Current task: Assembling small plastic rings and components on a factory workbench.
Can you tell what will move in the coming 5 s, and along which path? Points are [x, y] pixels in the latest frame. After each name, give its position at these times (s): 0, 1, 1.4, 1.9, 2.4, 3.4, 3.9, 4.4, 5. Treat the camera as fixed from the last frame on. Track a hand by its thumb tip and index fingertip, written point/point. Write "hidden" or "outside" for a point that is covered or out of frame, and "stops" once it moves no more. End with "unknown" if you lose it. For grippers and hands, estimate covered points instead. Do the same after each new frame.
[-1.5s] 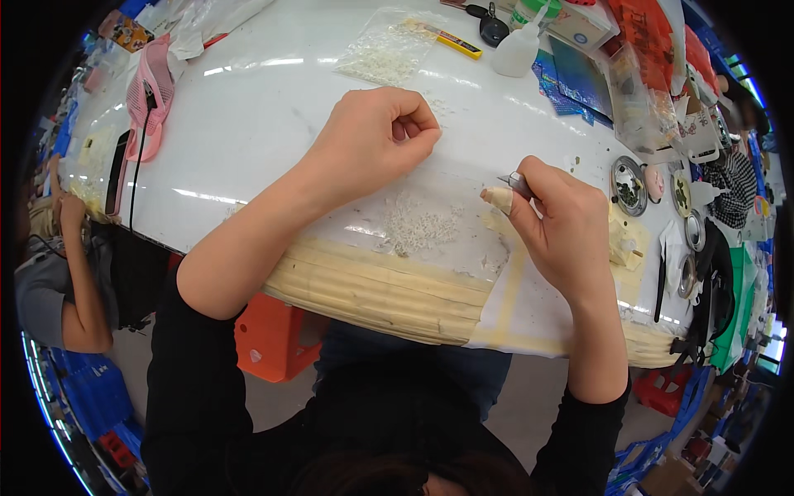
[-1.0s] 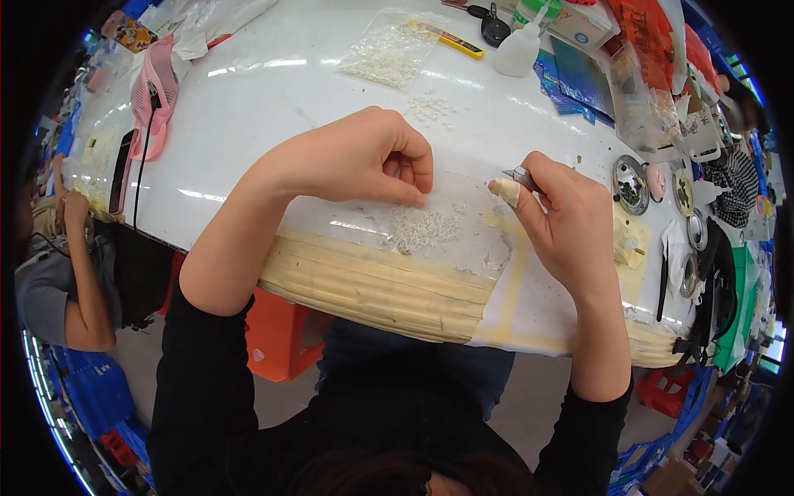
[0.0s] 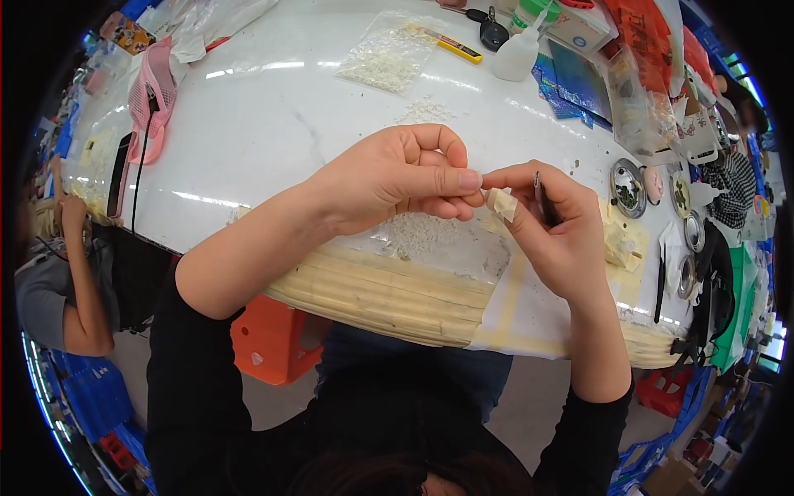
small metal craft knife: [542, 198] [534, 206] [535, 210] [548, 209] [551, 211] [512, 195] [514, 198] [511, 202] [549, 198]
tiny white plastic piece: [481, 181] [489, 179] [481, 168] [484, 166] [491, 177] [490, 193] [490, 196] [490, 200] [484, 175]
left hand: [473, 172]/[458, 170] [478, 177]/[484, 190] [474, 173]/[478, 179] [471, 172]/[477, 175] [473, 188]/[479, 183] [462, 190]/[486, 183] [462, 191]/[485, 185] [461, 191]/[484, 185] [472, 180]/[473, 182]
right hand: [502, 206]/[489, 187] [504, 201]/[499, 179] [516, 210]/[483, 162] [514, 208]/[493, 168] [508, 208]/[503, 181] [492, 205]/[519, 201] [499, 207]/[517, 206] [496, 212]/[513, 207] [517, 202]/[506, 174]

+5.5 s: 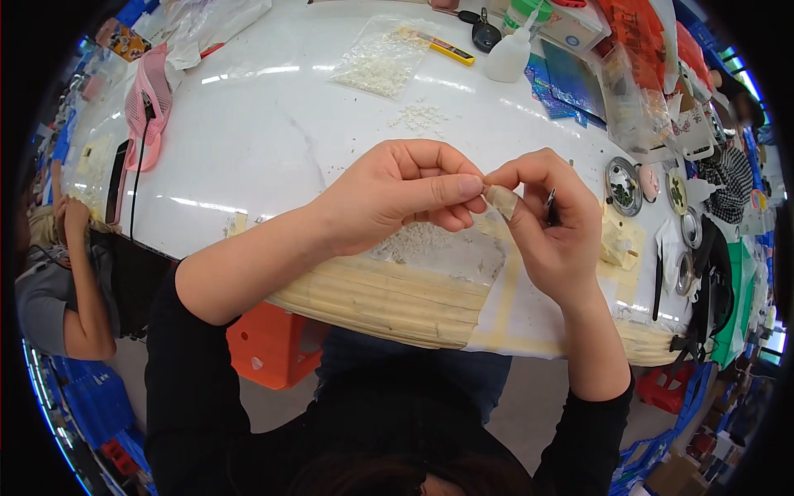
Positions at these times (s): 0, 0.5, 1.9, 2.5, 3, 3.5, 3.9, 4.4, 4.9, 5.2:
small metal craft knife: [550, 206] [553, 202] [509, 189] [504, 190] [505, 190] [505, 195] [517, 188] [521, 177] stops
tiny white plastic piece: [484, 182] [487, 192] [482, 182] [482, 187] [483, 188] [483, 191] [450, 136] hidden hidden hidden
tiny white plastic piece: hidden hidden hidden hidden hidden hidden hidden hidden [452, 203] [472, 187]
left hand: [470, 181]/[478, 189] [472, 193]/[479, 199] [460, 190]/[471, 182] [457, 193]/[472, 182] [456, 192]/[472, 181] [456, 194]/[473, 182] [438, 143]/[440, 140] [447, 202]/[451, 195] [441, 203]/[439, 192] [460, 190]/[459, 185]
right hand: [510, 201]/[496, 183] [498, 204]/[500, 194] [485, 203]/[513, 203] [489, 202]/[513, 204] [488, 200]/[514, 202] [492, 202]/[512, 203] [495, 196]/[520, 199] [506, 187]/[526, 189] [503, 188]/[523, 188] [497, 199]/[508, 191]

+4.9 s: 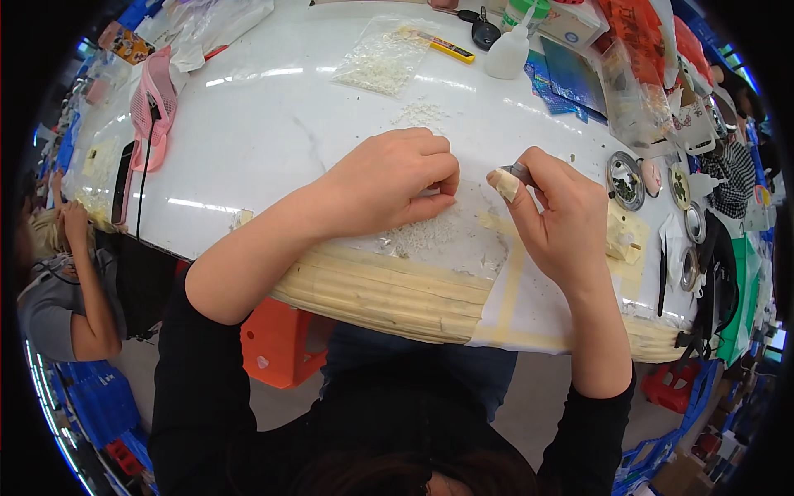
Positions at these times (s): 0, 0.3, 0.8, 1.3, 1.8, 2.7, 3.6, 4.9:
small metal craft knife: [520, 172] [521, 176] [536, 185] [545, 203] [521, 206] [507, 182] [506, 186] [530, 174]
tiny white plastic piece: [454, 198] [473, 182] [477, 177] [479, 170] [476, 164] [486, 179] [485, 184] [481, 173]
left hand: [443, 199]/[441, 188] [461, 185]/[460, 180] [465, 176]/[470, 154] [469, 173]/[476, 181] [461, 172]/[468, 172] [458, 181]/[478, 172] [454, 185]/[478, 177] [465, 182]/[471, 179]
right hand: [504, 183]/[524, 182] [498, 194]/[509, 186] [501, 199]/[489, 176] [511, 202]/[488, 169] [510, 210]/[475, 154] [492, 190]/[513, 189] [494, 194]/[513, 195] [495, 191]/[518, 184]

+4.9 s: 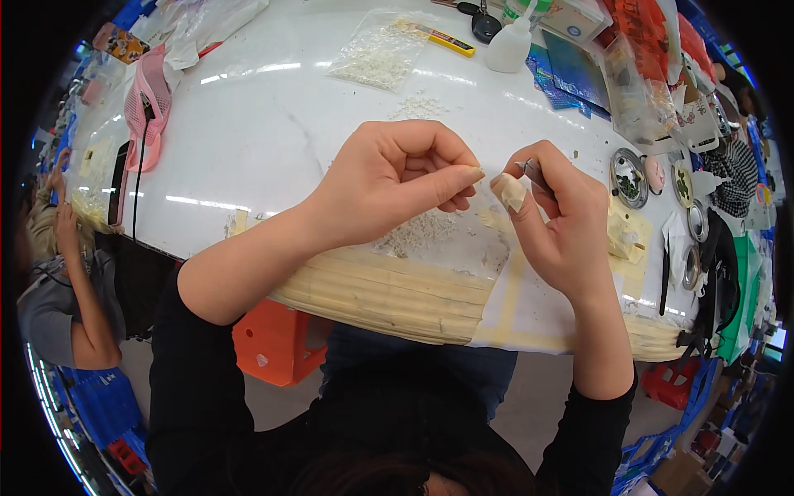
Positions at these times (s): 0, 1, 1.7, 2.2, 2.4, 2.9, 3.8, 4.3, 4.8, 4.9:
small metal craft knife: [532, 171] [547, 194] [555, 200] [540, 201] [514, 170] [509, 178] [514, 171] [507, 173] [516, 166] [521, 164]
tiny white plastic piece: [481, 170] [482, 170] [487, 173] [478, 159] [477, 164] [482, 176] [471, 154] [473, 162] [426, 106] hidden
left hand: [465, 179]/[472, 176] [470, 171]/[479, 180] [473, 180]/[479, 180] [464, 168]/[467, 166] [462, 173]/[465, 168] [457, 183]/[472, 172] [457, 159]/[460, 156] [464, 164]/[462, 167] [421, 114]/[414, 113] [430, 143]/[421, 142]
right hand: [496, 188]/[520, 182] [516, 195]/[493, 171] [510, 194]/[498, 173] [509, 197]/[491, 164] [489, 194]/[501, 175] [488, 188]/[513, 189] [494, 186]/[517, 187] [494, 187]/[515, 186] [493, 174]/[526, 186] [494, 173]/[529, 186]

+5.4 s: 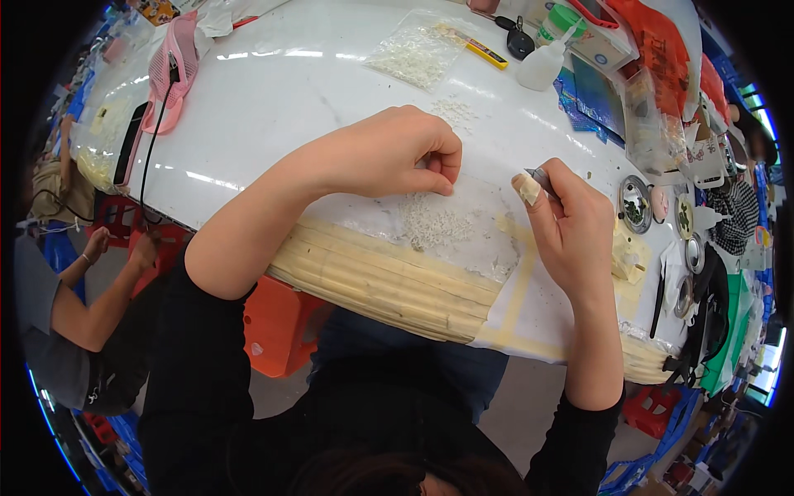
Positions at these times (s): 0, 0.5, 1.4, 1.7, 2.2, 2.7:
small metal craft knife: [541, 179] [547, 198] [541, 216] [546, 212] [528, 190] [525, 193]
tiny white plastic piece: [452, 190] [501, 178] [506, 185] stops
left hand: [447, 189]/[442, 177] [492, 181]/[481, 160] [493, 193]/[496, 185] [489, 186]/[496, 184] [483, 183]/[497, 176] [483, 188]/[497, 178]
right hand: [515, 182]/[545, 198] [519, 203]/[515, 184] [519, 212]/[520, 191] [508, 215]/[522, 191] [508, 199]/[535, 199] [508, 196]/[532, 201]

